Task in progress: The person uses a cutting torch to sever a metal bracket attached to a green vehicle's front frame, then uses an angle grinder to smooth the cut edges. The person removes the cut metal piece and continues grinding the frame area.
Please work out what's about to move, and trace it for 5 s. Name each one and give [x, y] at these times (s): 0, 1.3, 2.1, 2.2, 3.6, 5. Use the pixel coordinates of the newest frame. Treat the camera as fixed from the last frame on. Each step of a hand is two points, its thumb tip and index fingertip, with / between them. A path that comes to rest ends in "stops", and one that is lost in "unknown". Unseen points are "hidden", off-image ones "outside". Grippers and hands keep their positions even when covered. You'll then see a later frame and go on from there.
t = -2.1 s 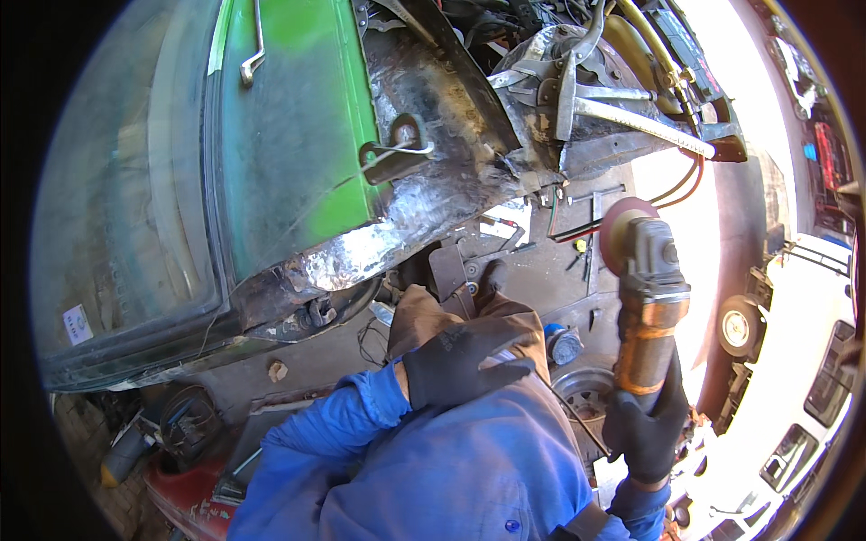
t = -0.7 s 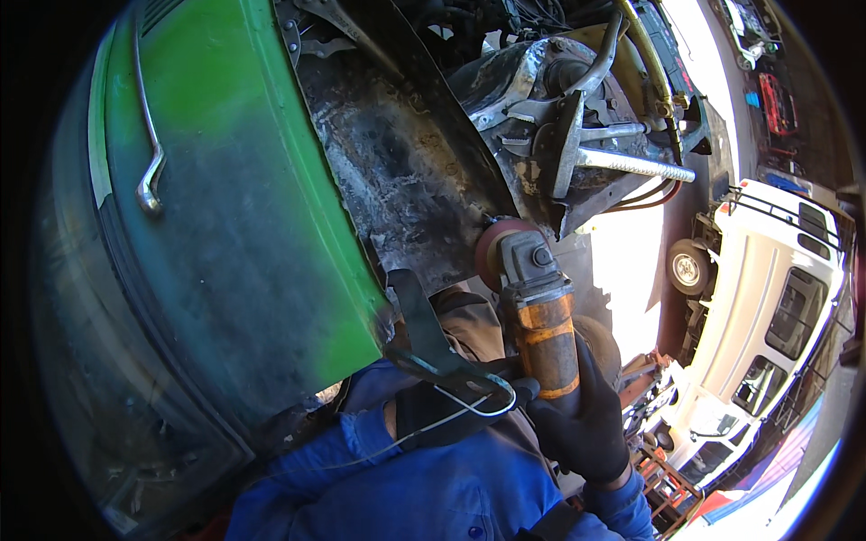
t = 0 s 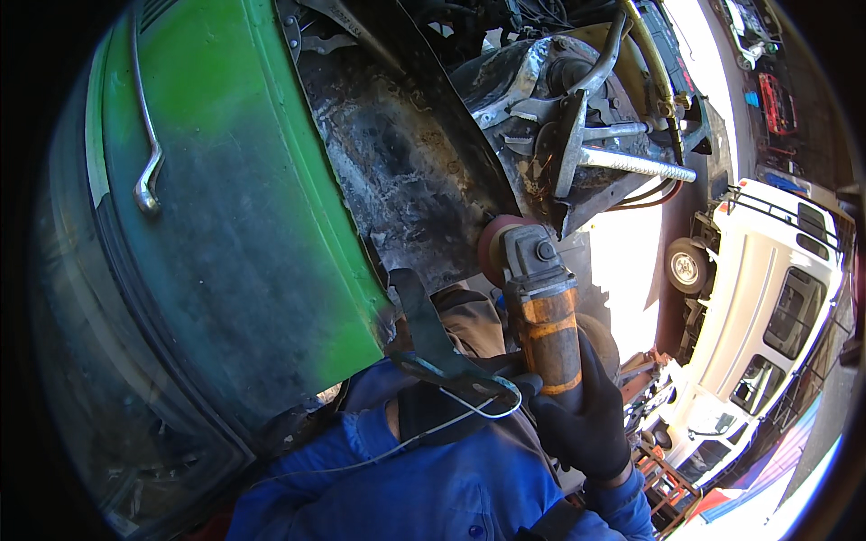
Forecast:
orange and black angle grinder: [544, 316] [544, 315] [543, 318] [543, 318] [544, 313] [548, 336]
left hand: [521, 381]/[531, 365] [525, 380]/[536, 364] [526, 382]/[535, 365] [526, 383]/[535, 367] [525, 379]/[536, 367] [530, 403]/[533, 396]
right hand: [530, 404]/[563, 326] [529, 403]/[561, 328] [529, 404]/[562, 327] [529, 405]/[562, 329] [535, 402]/[566, 323] [540, 421]/[568, 347]

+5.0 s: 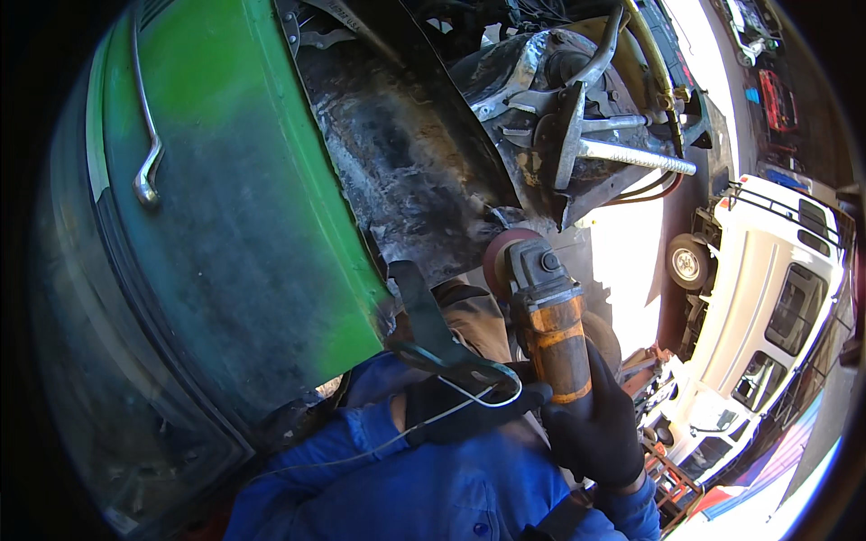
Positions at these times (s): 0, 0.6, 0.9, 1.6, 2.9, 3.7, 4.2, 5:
orange and black angle grinder: [551, 325] [544, 316] [543, 319] [524, 323] [641, 316] [636, 302] [607, 309] [592, 311]
left hand: [533, 393]/[536, 386] [543, 385]/[545, 371] [542, 386]/[542, 375] [521, 393]/[519, 381] [487, 233]/[487, 198] [470, 240]/[479, 210] [464, 257]/[470, 226] [442, 256]/[423, 223]
right hand: [543, 411]/[570, 336] [535, 402]/[570, 324] [536, 402]/[572, 323] [523, 413]/[558, 326] [647, 354]/[627, 333] [644, 335]/[624, 317] [612, 335]/[598, 322] [597, 332]/[584, 328]

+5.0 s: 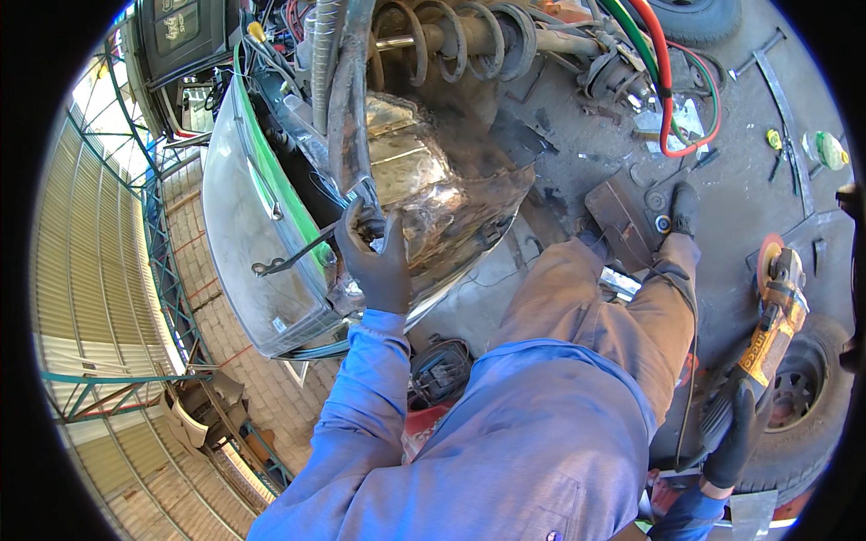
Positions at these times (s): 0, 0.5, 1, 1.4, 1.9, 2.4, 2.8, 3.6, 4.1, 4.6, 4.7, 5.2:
orange and black angle grinder: [769, 338] [773, 340] [753, 373] [644, 397] [554, 388] [495, 383] [518, 391] [764, 372] [728, 390] [462, 376] [457, 366] [430, 374]
left hand: [394, 218]/[357, 203] [400, 216]/[354, 194] [414, 222]/[385, 194] [436, 261]/[416, 235] [463, 283]/[461, 258] [464, 288]/[471, 267] [431, 271]/[460, 256] [407, 165]/[416, 153] [423, 185]/[444, 173] [521, 390]/[541, 356] [485, 387]/[506, 345] [468, 399]/[481, 355]
right hand: [749, 385]/[750, 366] [751, 389]/[751, 368] [719, 425]/[738, 390] [595, 447]/[643, 410] [510, 441]/[562, 407] [462, 437]/[510, 402] [483, 445]/[534, 409] [715, 481]/[772, 386] [691, 489]/[737, 404] [490, 453]/[486, 377] [464, 450]/[442, 382] [435, 449]/[402, 374]

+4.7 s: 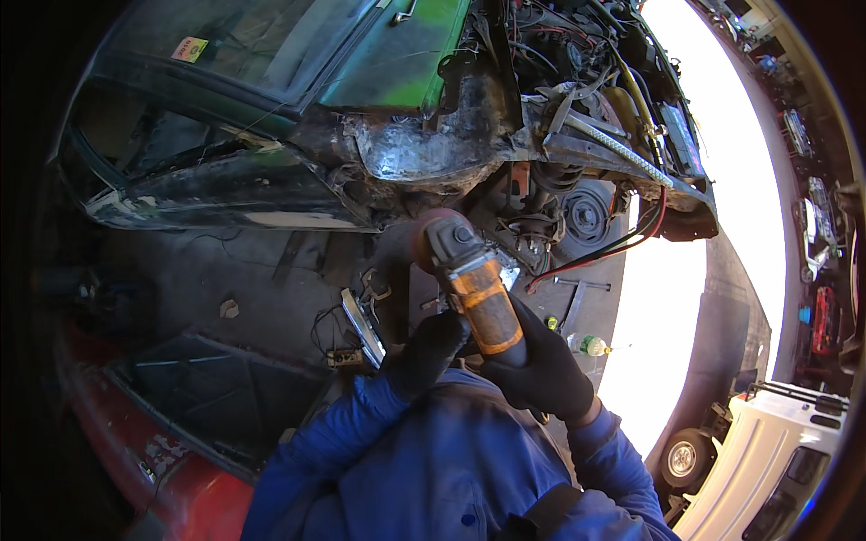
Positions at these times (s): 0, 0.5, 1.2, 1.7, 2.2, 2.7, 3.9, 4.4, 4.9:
orange and black angle grinder: [476, 289] [431, 283] [360, 331] [297, 420] [277, 409] [371, 375] [376, 333] stops
left hand: [471, 322]/[479, 301] [433, 331]/[436, 300] [401, 345]/[372, 339] [332, 433]/[288, 430] [297, 427]/[258, 420] [386, 396]/[362, 389] [398, 347]/[380, 353] [391, 338]/[374, 341] [389, 337]/[373, 342]
right hand: [486, 367]/[498, 291] [465, 359]/[457, 262] [526, 201]/[516, 179] [511, 196]/[499, 183] [519, 199]/[502, 183] [635, 209]/[659, 177] unknown

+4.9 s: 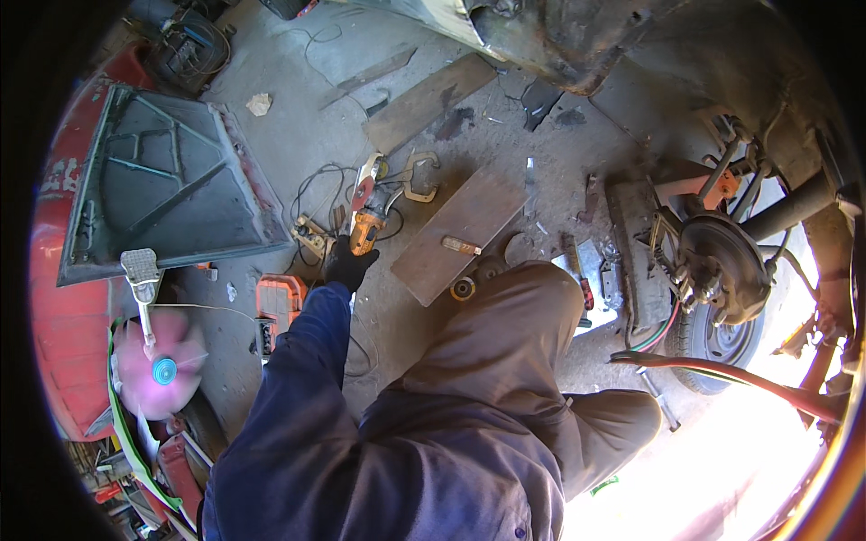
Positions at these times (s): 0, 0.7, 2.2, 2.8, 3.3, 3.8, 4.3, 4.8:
orange and black angle grinder: [364, 227] [422, 186] [413, 196] hidden hidden hidden hidden hidden
left hand: [376, 254]/[353, 243] [431, 210]/[407, 192] [412, 217]/[407, 216] [424, 211]/[425, 214] [404, 150]/[401, 138] unknown
right hand: [819, 433]/[826, 416] [720, 471]/[723, 466] [740, 456]/[743, 449] unknown

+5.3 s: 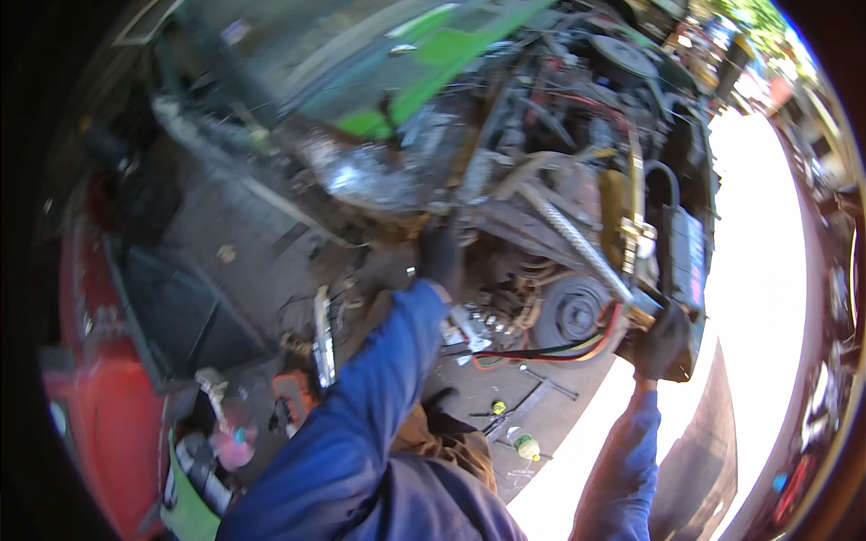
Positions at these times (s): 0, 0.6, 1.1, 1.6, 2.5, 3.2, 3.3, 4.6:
left hand: [457, 209]/[460, 208] [481, 209]/[482, 203] [491, 211]/[484, 205] [533, 290]/[527, 278] [398, 385]/[399, 380] [376, 389]/[376, 389] [374, 392]/[374, 392] [414, 242]/[421, 229]
right hand: [663, 312]/[663, 303] [688, 309]/[691, 299] [708, 310]/[714, 297] [713, 302]/[719, 283] [680, 309]/[686, 291] [666, 337]/[693, 301] [667, 338]/[691, 301] [648, 327]/[667, 304]

